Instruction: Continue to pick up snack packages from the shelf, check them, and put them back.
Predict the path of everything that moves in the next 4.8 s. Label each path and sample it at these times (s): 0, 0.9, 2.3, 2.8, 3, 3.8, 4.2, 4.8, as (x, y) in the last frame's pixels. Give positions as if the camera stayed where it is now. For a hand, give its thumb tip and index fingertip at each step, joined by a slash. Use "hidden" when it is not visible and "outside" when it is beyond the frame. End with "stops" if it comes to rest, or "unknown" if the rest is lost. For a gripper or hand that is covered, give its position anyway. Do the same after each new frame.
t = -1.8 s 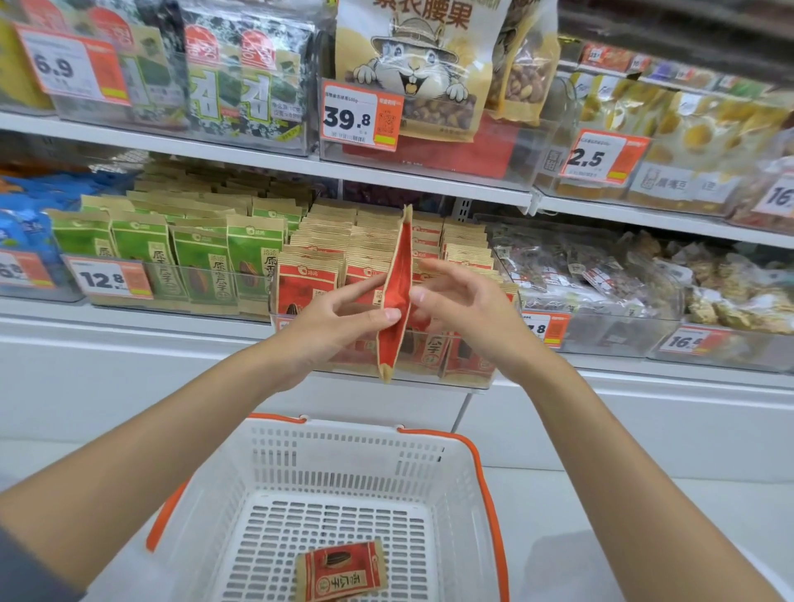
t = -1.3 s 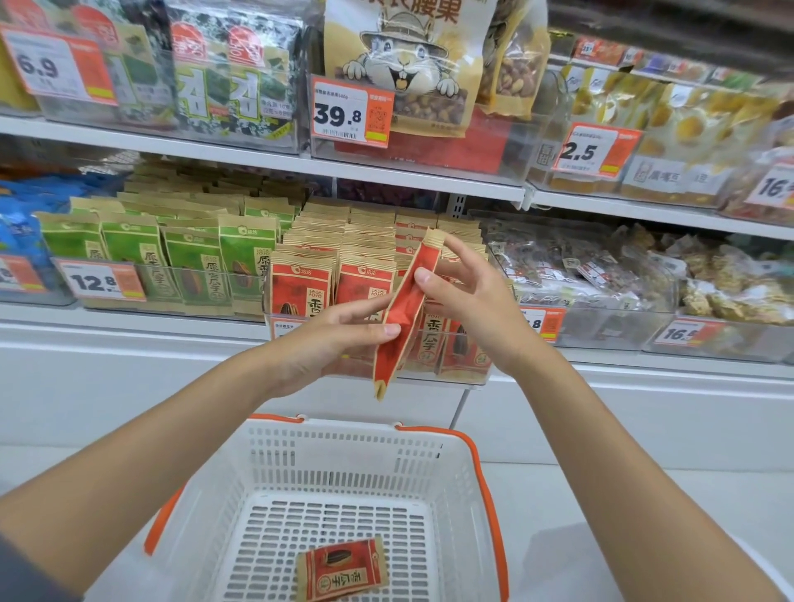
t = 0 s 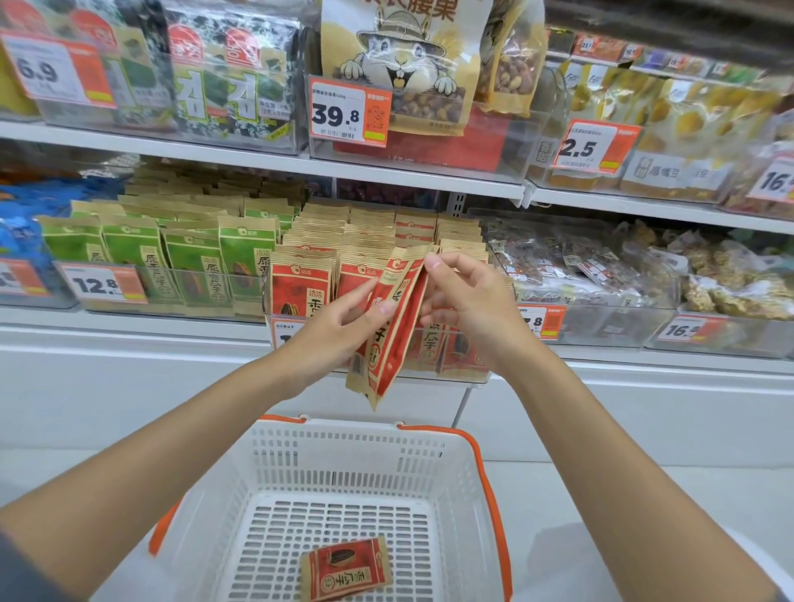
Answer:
red and tan sunflower seed packet: (392, 323) (364, 274) (439, 227) (456, 180) (423, 246) hidden hidden hidden
red and tan sunflower seed packet: hidden hidden hidden hidden hidden (411, 243) (421, 227) (415, 301)
left hand: (395, 304)/(389, 269) (367, 266)/(381, 273) (371, 269)/(385, 252) (392, 255)/(402, 221) (396, 271)/(404, 239) (381, 261)/(391, 229) (378, 250)/(392, 216) (386, 313)/(401, 309)
right hand: (426, 262)/(417, 273) (359, 331)/(372, 266) (445, 250)/(479, 170) (465, 194)/(496, 136) (440, 242)/(433, 227) (425, 260)/(420, 215) (432, 209)/(434, 218) (447, 240)/(447, 231)

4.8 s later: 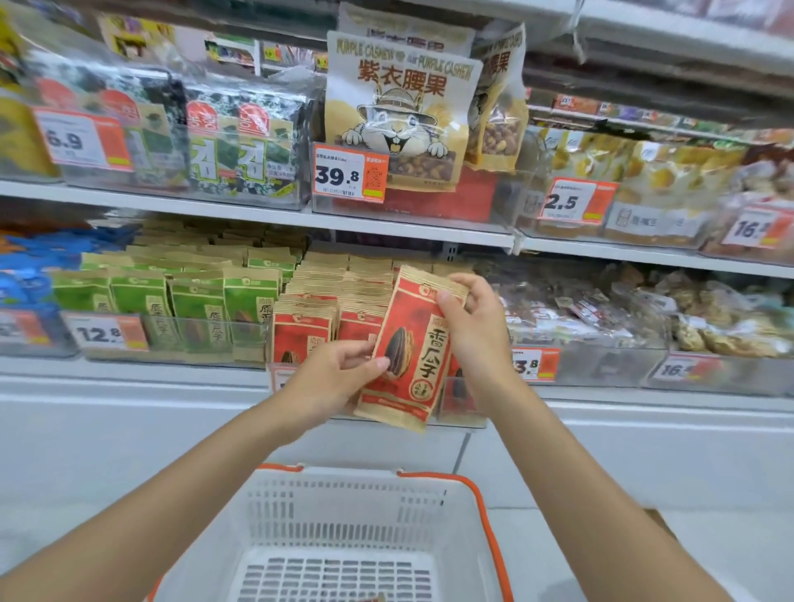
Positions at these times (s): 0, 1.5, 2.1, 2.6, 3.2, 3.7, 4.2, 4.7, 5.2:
red and tan sunflower seed packet: (413, 349) (386, 306) (375, 294) (379, 303) (406, 348) (408, 360) (417, 366) (404, 355) (398, 395)
left hand: (385, 361)/(400, 357) (364, 325)/(370, 318) (397, 323)/(364, 285) (376, 321)/(379, 302) (398, 375)/(404, 332) (404, 375)/(412, 342) (398, 381)/(408, 343) (370, 351)/(384, 315) (422, 353)/(417, 338)
right hand: (442, 290)/(442, 282) (397, 373)/(413, 288) (386, 378)/(393, 292) (390, 372)/(387, 305) (415, 307)/(437, 259) (422, 313)/(427, 284) (433, 306)/(451, 294) (452, 307)/(446, 301) (438, 315)/(448, 342)

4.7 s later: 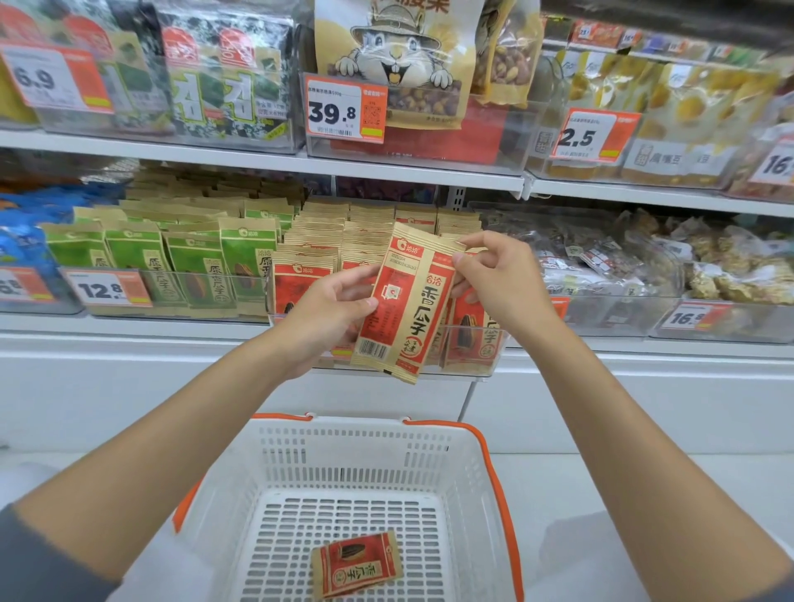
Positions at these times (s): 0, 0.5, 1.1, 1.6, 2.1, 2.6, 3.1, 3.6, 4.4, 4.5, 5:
red and tan sunflower seed packet: (408, 302) (402, 340) (409, 324) (426, 316) (454, 178) (424, 236) (417, 243) (417, 243) hidden hidden hidden
red and tan sunflower seed packet: hidden hidden hidden hidden hidden hidden (411, 224) (409, 224) (403, 252) (399, 284) (402, 327)
left hand: (373, 300)/(386, 263) (426, 297)/(421, 285) (403, 322)/(430, 289) (383, 298)/(401, 285) (400, 247)/(409, 222) (410, 263)/(416, 243) (410, 264)/(416, 244) (409, 264)/(417, 243) (367, 243)/(395, 271) (377, 263)/(396, 294) (379, 317)/(394, 333)
right hand: (457, 252)/(451, 247) (443, 261)/(453, 287) (418, 267)/(420, 241) (435, 279)/(435, 279) (478, 154)/(468, 151) (429, 226)/(423, 225) (415, 236)/(423, 202) (421, 243)/(419, 238) (437, 187)/(437, 174) (430, 223)/(431, 211) (445, 253)/(429, 248)

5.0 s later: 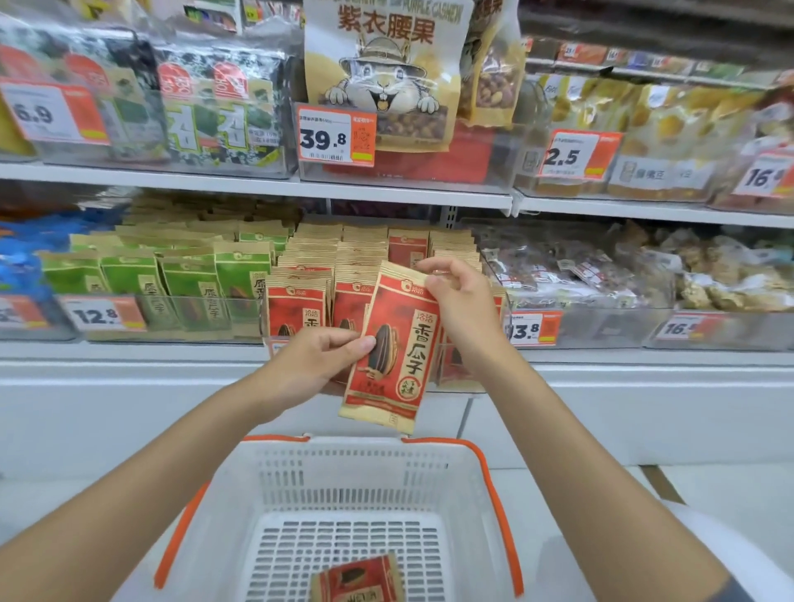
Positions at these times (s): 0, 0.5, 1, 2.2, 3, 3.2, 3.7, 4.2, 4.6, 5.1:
red and tan sunflower seed packet: (395, 348) (357, 290) (359, 293) (366, 315) (383, 337) (386, 337) (375, 342) (370, 372) (371, 375) (376, 344)
left hand: (371, 338)/(387, 354) (337, 299)/(354, 305) (332, 297)/(352, 304) (372, 339)/(383, 312) (391, 358)/(397, 343) (368, 338)/(386, 340) (360, 321)/(381, 325) (394, 355)/(406, 348) (395, 359)/(408, 357) (357, 312)/(386, 321)
right hand: (435, 273)/(419, 268) (364, 342)/(385, 297) (406, 364)/(379, 319) (367, 334)/(394, 258) (396, 282)/(409, 262) (402, 295)/(418, 270) (436, 287)/(425, 271) (396, 294)/(393, 289) (399, 300)/(394, 293) (392, 322)/(408, 273)

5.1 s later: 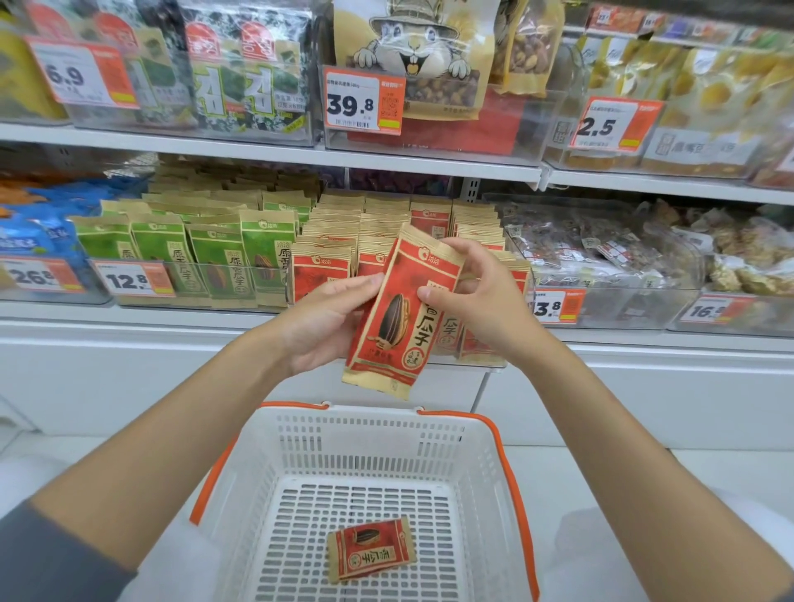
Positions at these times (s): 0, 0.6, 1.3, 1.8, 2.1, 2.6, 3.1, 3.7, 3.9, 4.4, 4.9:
red and tan sunflower seed packet: (403, 312) (443, 263) (441, 232) (430, 238) (430, 238) (430, 238) hidden hidden hidden hidden hidden
red and tan sunflower seed packet: (431, 220) (431, 220) (431, 220) (431, 220) (427, 220) (445, 178) (429, 263) (438, 313) (426, 297) (412, 261) (390, 250)
left hand: (385, 280)/(413, 290) (383, 268)/(392, 245) (415, 263)/(408, 218) (414, 263)/(408, 217) (412, 266)/(407, 218) (402, 223)/(398, 181) (397, 280)/(409, 270) (398, 327)/(401, 316) (392, 318)/(393, 309) (382, 290)/(388, 285) (404, 284)/(408, 273)
right hand: (418, 291)/(435, 243) (460, 249)/(472, 235) (449, 226)/(446, 219) (439, 207)/(441, 216) (428, 236)/(436, 206) (463, 148)/(457, 143) (452, 195)/(449, 195) (491, 262)/(481, 250) (488, 269)/(503, 223) (424, 329)/(423, 280) (414, 333)/(407, 278)

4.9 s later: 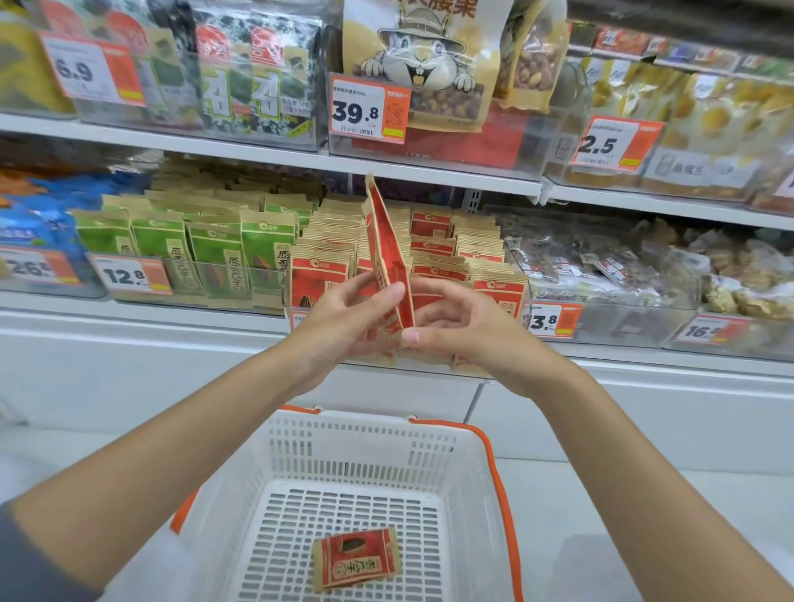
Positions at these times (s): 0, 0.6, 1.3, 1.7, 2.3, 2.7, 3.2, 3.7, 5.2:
red and tan sunflower seed packet: (388, 257) (396, 275) (426, 328) (431, 329) (431, 327) (403, 277) (401, 275) (395, 277) (416, 333)
left hand: (401, 292)/(406, 280) (416, 324)/(417, 297) (415, 378)/(439, 339) (422, 362)/(436, 326) (404, 346)/(422, 314) (386, 297)/(396, 271) (383, 295)/(392, 265) (410, 312)/(405, 277) (399, 324)/(417, 299)
right hand: (408, 341)/(404, 285) (405, 323)/(404, 282) (428, 286)/(443, 240) (435, 273)/(462, 257) (487, 269)/(471, 260) (429, 285)/(439, 273) (428, 335)/(429, 278) (404, 349)/(405, 286) (428, 314)/(441, 237)

